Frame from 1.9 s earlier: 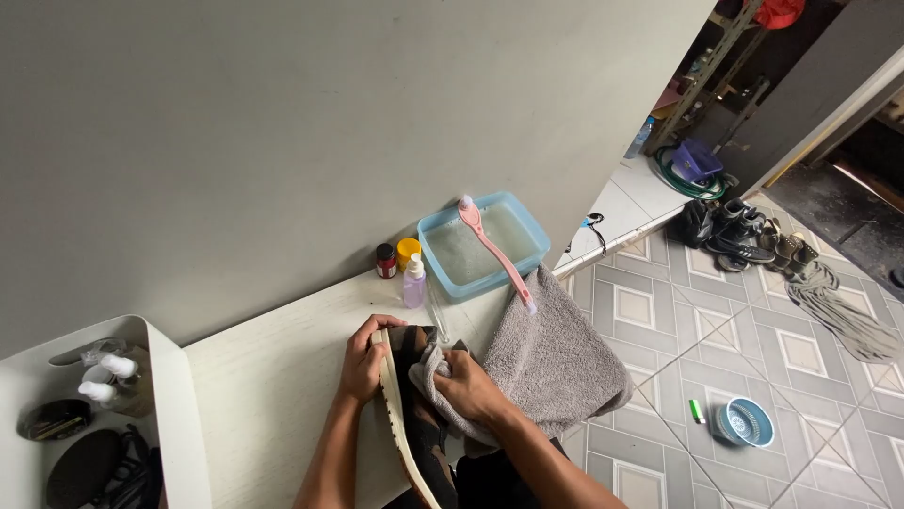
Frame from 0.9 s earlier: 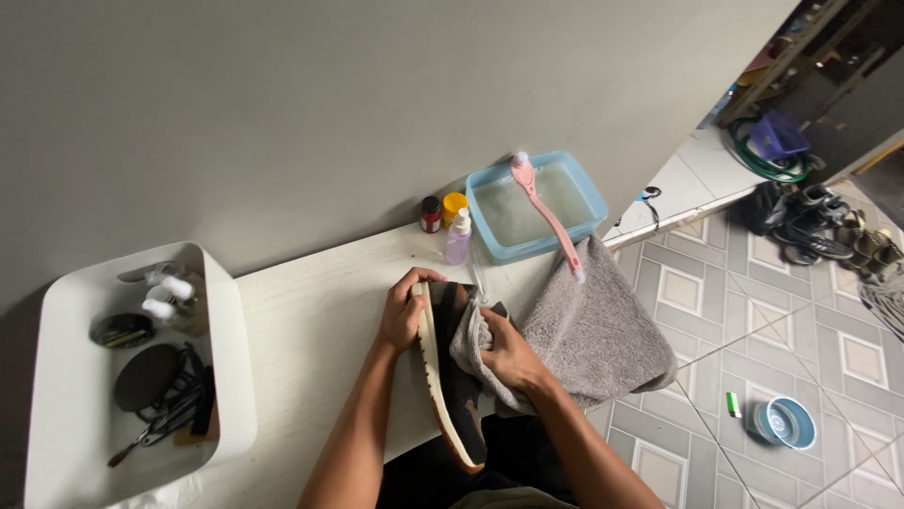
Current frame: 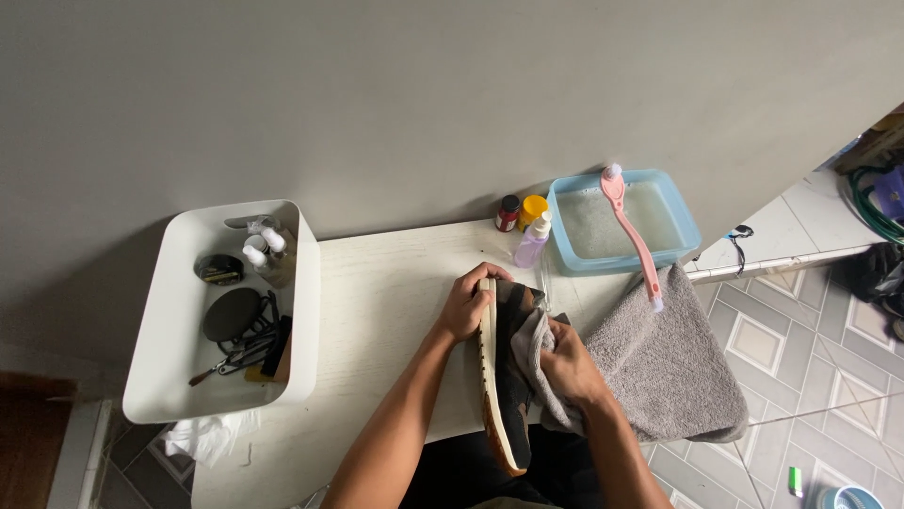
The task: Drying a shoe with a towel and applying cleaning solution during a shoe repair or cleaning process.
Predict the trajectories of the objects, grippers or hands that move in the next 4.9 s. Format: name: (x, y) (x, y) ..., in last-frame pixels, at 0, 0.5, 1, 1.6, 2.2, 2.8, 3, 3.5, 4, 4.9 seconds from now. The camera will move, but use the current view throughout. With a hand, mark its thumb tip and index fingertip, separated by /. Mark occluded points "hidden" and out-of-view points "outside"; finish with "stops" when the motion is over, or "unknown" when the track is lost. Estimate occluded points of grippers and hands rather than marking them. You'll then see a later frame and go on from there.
gray towel: (647, 365) (632, 360) (627, 356) (631, 352) (634, 353) (639, 352) (645, 352) (634, 352) stops
right hand: (511, 346)/(520, 349) (513, 355)/(521, 344) (509, 357)/(517, 341) (505, 348)/(517, 306) (499, 352)/(514, 314) (550, 333)/(526, 338) (524, 343)/(520, 339) (530, 343)/(527, 347) (520, 349)/(521, 346) (525, 329)/(530, 331)

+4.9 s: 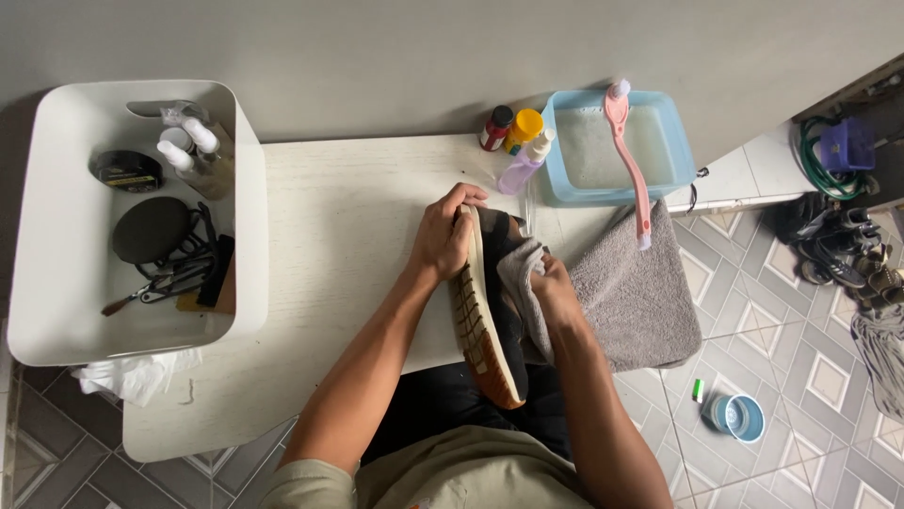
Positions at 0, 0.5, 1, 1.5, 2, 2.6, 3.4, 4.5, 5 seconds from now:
black and brown sneaker: (489, 303) (484, 298) (485, 297) (485, 302) (473, 297) (470, 302) (472, 293) stops
gray towel: (619, 297) (611, 292) (615, 291) (618, 298) (605, 302) (612, 301) (596, 301) (600, 284) (607, 287)
left hand: (468, 220)/(487, 199) (464, 217)/(484, 195) (464, 216)/(484, 194) (466, 221)/(466, 196) (493, 342)/(450, 277) (494, 351)/(453, 282) (494, 347)/(452, 275) (480, 232)/(470, 184) (480, 244)/(485, 185)
right hand: (506, 268)/(509, 270) (494, 294)/(500, 267) (537, 257)/(531, 257) (536, 262)/(537, 253) (519, 275)/(525, 259) (533, 273)/(551, 255) (503, 289)/(515, 277) (498, 269)/(496, 263) (509, 242)/(508, 256)

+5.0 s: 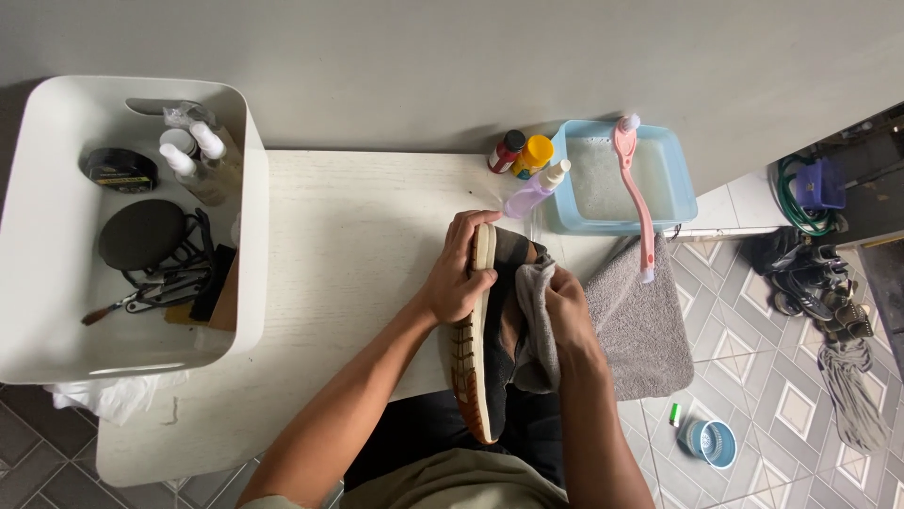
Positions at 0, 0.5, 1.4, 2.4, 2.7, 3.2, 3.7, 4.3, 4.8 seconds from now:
black and brown sneaker: (489, 328) (488, 324) (488, 326) (486, 326) (482, 328) (477, 320) (467, 268) (441, 247) (453, 245)
gray towel: (621, 325) (621, 329) (622, 330) (618, 329) (616, 330) (619, 340) (622, 343) (628, 350) (616, 342)
left hand: (497, 274)/(505, 213) (493, 268)/(499, 213) (495, 270)/(498, 212) (491, 269)/(494, 211) (489, 269)/(493, 213) (491, 266)/(470, 209) (476, 312)/(425, 258) (465, 290)/(422, 297) (488, 301)/(440, 292)
right hand: (522, 271)/(519, 284) (522, 270)/(517, 280) (517, 266)/(515, 280) (520, 264)/(509, 276) (526, 271)/(510, 272) (528, 289)/(520, 291) (539, 277)/(541, 286) (490, 306)/(480, 301) (455, 342)/(461, 317)

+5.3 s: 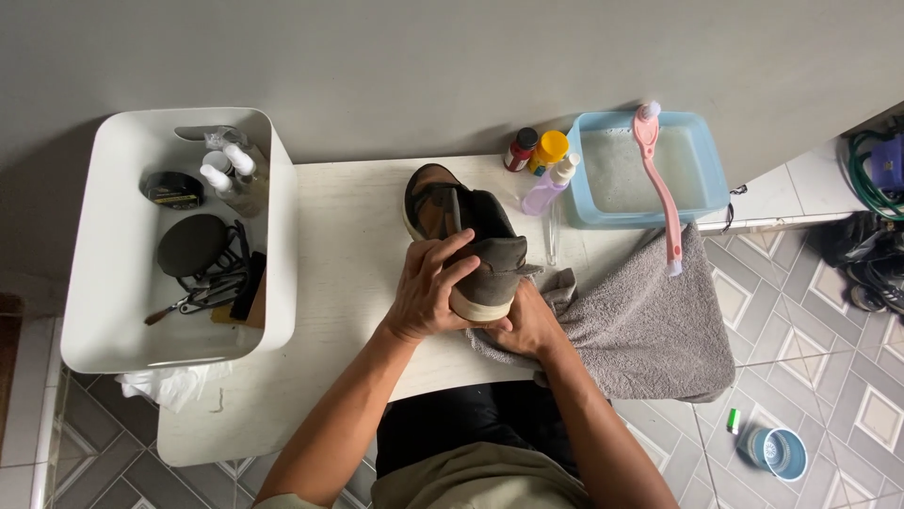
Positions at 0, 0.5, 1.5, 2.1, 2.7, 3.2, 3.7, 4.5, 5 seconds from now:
black and brown sneaker: (466, 245) (457, 244) (440, 242) (430, 251) (432, 249) (446, 260) (450, 253) (438, 268) (459, 255)
left hand: (509, 316)/(483, 261) (504, 320)/(460, 232) (404, 276)/(431, 263) (349, 237)/(402, 228) (372, 237)/(413, 237) (441, 258)/(447, 253) (449, 245)/(433, 255) (428, 230)/(407, 265) (421, 181)/(411, 225)
right hand: (479, 326)/(485, 303) (471, 326)/(479, 291) (471, 308)/(470, 284) (468, 313)/(465, 276) (500, 286)/(496, 257) (520, 295)/(521, 277) unknown

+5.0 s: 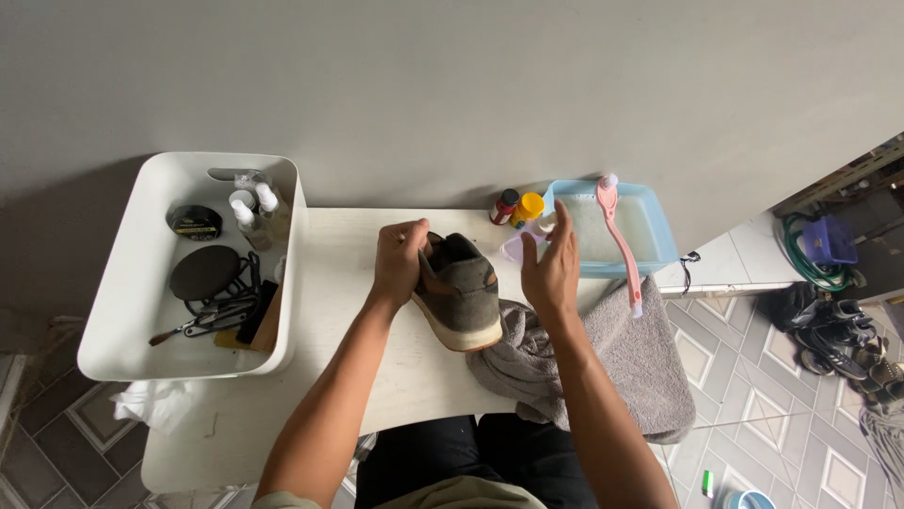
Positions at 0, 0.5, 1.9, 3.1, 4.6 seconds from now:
black and brown sneaker: (456, 287) (455, 299) (416, 302) (445, 296) (446, 297)
lilac spray bottle: (524, 242) (612, 415) (531, 397) (496, 339) (505, 340)
left hand: (428, 224)/(417, 259) (430, 252)/(420, 279) (371, 246)/(375, 264) (427, 248)/(414, 280) (430, 249)/(413, 281)
right hand: (529, 237)/(559, 204) (633, 409)/(629, 361) (538, 387)/(523, 308) (475, 349)/(489, 302) (488, 346)/(503, 302)

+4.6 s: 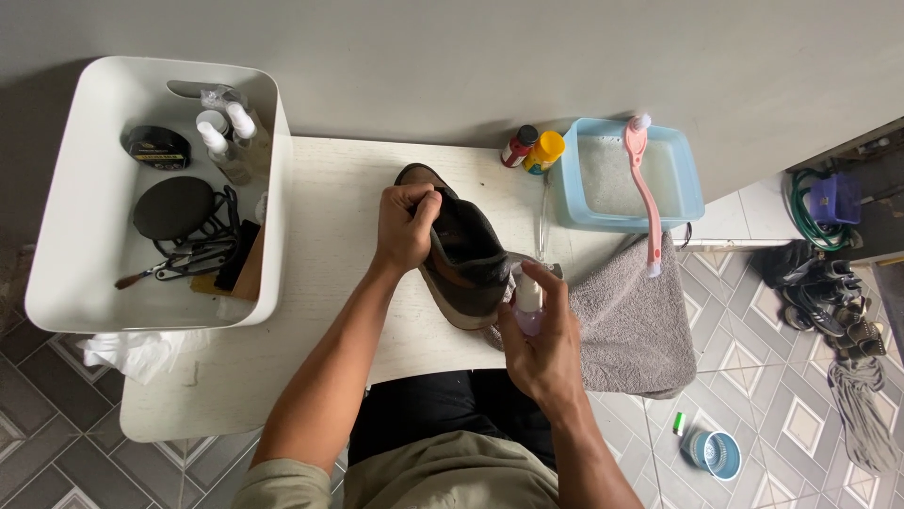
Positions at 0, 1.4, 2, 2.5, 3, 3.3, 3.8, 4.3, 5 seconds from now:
black and brown sneaker: (456, 249) (454, 250) (437, 268) (437, 313) (453, 325) (455, 310) (453, 305) (486, 289) (487, 283)
lilac spray bottle: (527, 303) (528, 208) stops
clear toothbrush: (542, 221) (539, 229) (625, 247) (536, 283) (532, 266) (635, 195) (602, 186) (616, 237) (538, 284)
left hand: (439, 192)/(418, 228) (435, 195)/(420, 230) (420, 183)/(393, 215) (470, 208)/(462, 229) (494, 352)/(409, 318) (489, 341)/(418, 299) (487, 337)/(417, 287) (522, 326)/(459, 272) (515, 323)/(453, 263)
right hand: (505, 307)/(525, 258) (547, 244)/(557, 223) (606, 281)/(590, 278) (492, 352)/(499, 339) (508, 331)/(502, 311) (649, 220)/(638, 193) (619, 208)/(607, 199) (637, 263)/(627, 249) (574, 305)/(564, 298)

